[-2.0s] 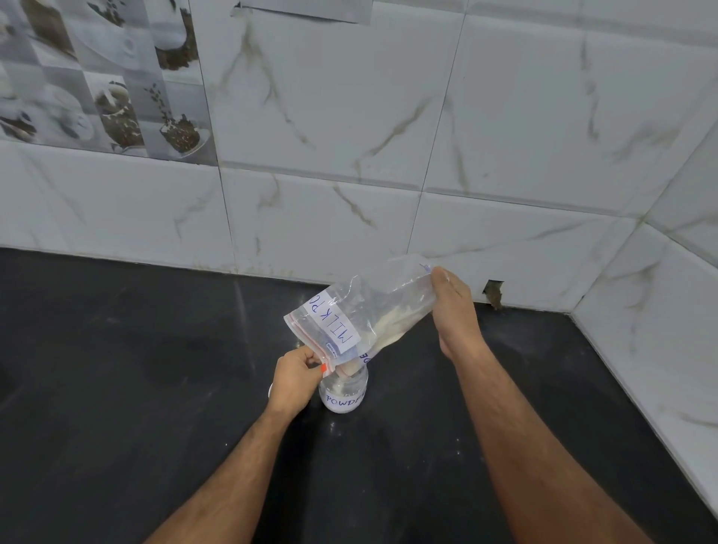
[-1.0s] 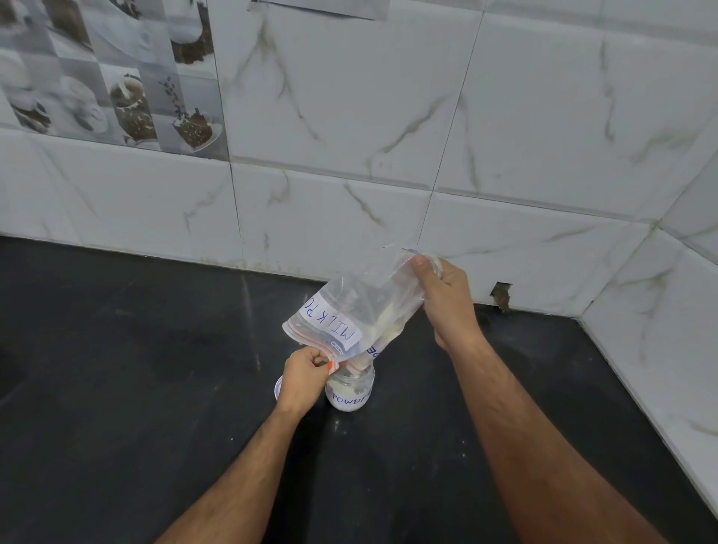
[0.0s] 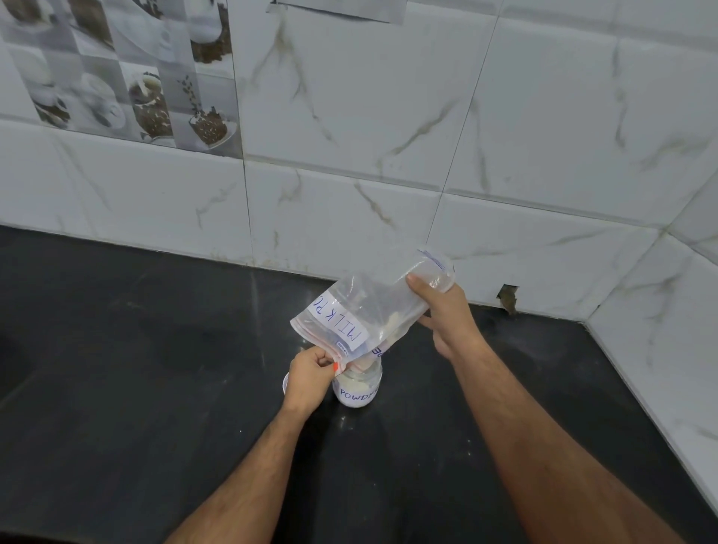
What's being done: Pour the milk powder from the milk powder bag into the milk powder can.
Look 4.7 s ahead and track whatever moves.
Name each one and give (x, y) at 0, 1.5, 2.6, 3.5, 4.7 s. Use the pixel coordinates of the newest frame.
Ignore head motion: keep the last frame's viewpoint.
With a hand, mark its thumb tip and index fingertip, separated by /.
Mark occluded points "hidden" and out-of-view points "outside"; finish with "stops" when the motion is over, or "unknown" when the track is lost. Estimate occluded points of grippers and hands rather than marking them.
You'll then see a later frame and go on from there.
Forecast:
clear zip bag labeled milk powder: (369, 310) (361, 308) (369, 307) (368, 303) (469, 335)
left hand: (348, 365)/(348, 361) (349, 358)/(347, 366) (358, 352)/(344, 357) (361, 355)/(350, 342) (396, 324)/(363, 309)
right hand: (407, 277)/(407, 266) (400, 277)/(390, 271) (412, 280)/(402, 276) (406, 272)/(396, 274) (497, 331)/(490, 340)

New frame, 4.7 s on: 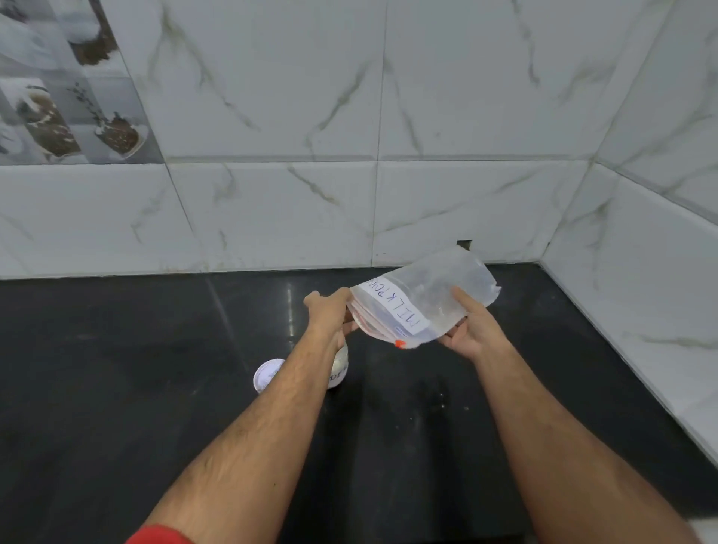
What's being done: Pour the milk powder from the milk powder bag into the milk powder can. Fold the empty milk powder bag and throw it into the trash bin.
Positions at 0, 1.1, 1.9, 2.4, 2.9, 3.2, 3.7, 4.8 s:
clear zip bag labeled milk powder: (421, 296) (471, 373) (468, 384) (468, 387) (465, 391) (466, 387) (471, 381) (470, 373)
left hand: (351, 300)/(319, 292) (422, 370)/(424, 373) (402, 334)/(404, 353) (400, 343)/(405, 348) (397, 329)/(401, 345) (396, 329)/(401, 341) (427, 350)/(431, 354) (415, 404)/(424, 400)
right hand: (446, 287)/(446, 297) (521, 389)/(503, 381) (490, 323)/(502, 336) (497, 331)/(507, 333) (490, 324)/(488, 330) (494, 317)/(498, 327) (504, 342)/(499, 347) (539, 390)/(530, 392)

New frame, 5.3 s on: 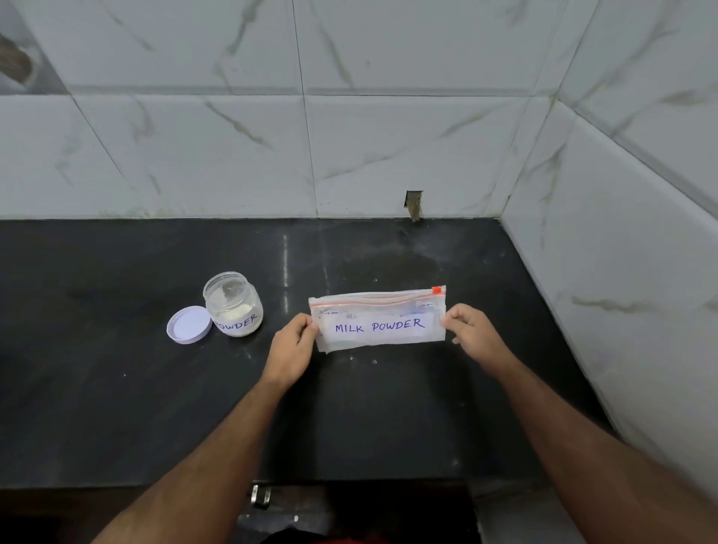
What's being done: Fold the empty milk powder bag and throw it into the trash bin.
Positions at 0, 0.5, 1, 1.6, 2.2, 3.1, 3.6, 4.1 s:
clear zip bag labeled milk powder: (379, 320) (380, 323) (377, 328) (384, 328) (446, 421) outside outside outside
left hand: (313, 325)/(316, 339) (329, 338)/(327, 330) (320, 328)/(313, 326) (333, 330)/(333, 328) (379, 389)/(383, 390) outside outside outside
right hand: (445, 322)/(445, 329) (443, 318)/(438, 325) (433, 318)/(439, 319) (426, 322)/(425, 319) (508, 448)/(506, 433) outside outside outside

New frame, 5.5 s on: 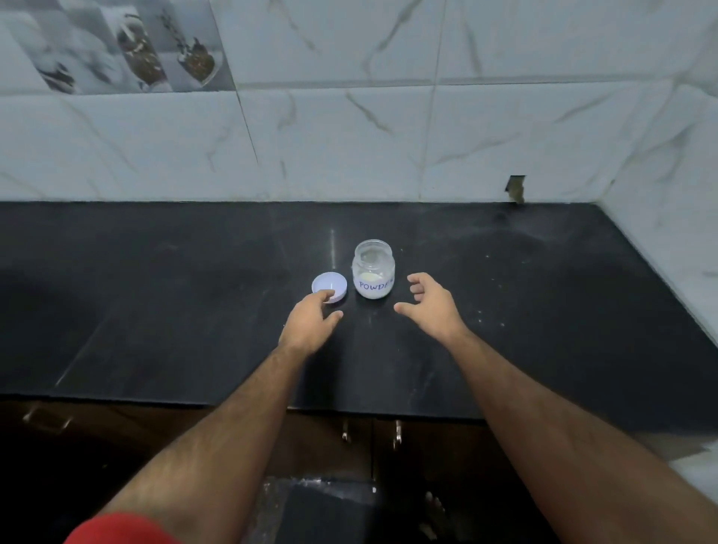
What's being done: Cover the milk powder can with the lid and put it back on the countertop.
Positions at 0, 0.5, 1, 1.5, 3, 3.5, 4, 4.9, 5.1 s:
clear jar labeled milk powder: (374, 270) (374, 270) (376, 258) (413, 218) (426, 183) (434, 186) (425, 193) stops
round pale lavender jar lid: (330, 286) (330, 286) (336, 278) (386, 172) (422, 149) (429, 149) (423, 156) (426, 151) (424, 160)
left hand: (338, 315)/(330, 293) (350, 297)/(325, 262) (346, 289)/(329, 261) (384, 152)/(379, 174) (432, 146)/(428, 159) (413, 150)/(416, 134) (447, 132)/(424, 157) (449, 147)/(439, 146) (438, 146)/(427, 144)
right hand: (394, 309)/(408, 282) (372, 298)/(396, 249) (364, 278)/(383, 251) (399, 232)/(422, 205) (404, 201)/(440, 169) (418, 201)/(442, 180) (411, 209)/(439, 178) (423, 191)/(423, 188) (418, 199)/(428, 191)

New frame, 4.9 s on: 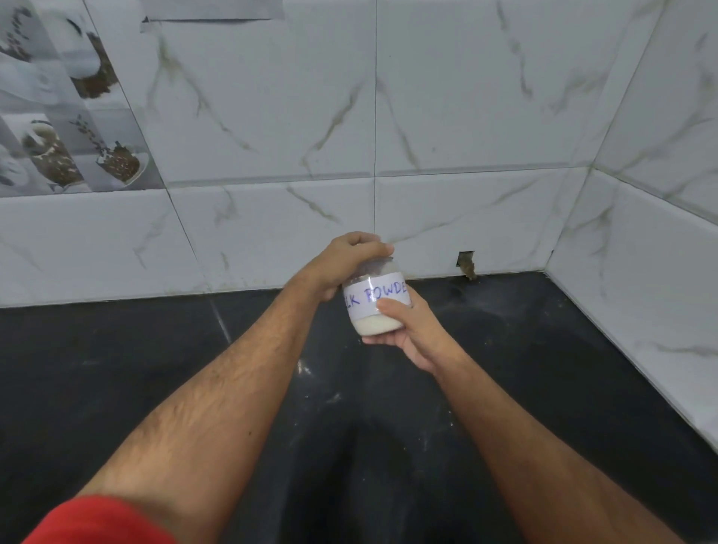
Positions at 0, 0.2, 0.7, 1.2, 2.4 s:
clear jar labeled milk powder: (376, 297) (376, 298) (374, 298) (370, 309) (412, 332)
round pale lavender jar lid: (370, 256) (370, 263) (368, 263) (364, 275) (410, 305)
left hand: (394, 253)/(384, 247) (382, 251)/(372, 243) (390, 253)/(378, 254) (347, 231)/(352, 248) (400, 320)/(394, 317)
right hand: (371, 304)/(372, 291) (366, 311)/(378, 294) (357, 316)/(387, 276) (352, 333)/(376, 298) (418, 349)/(422, 318)

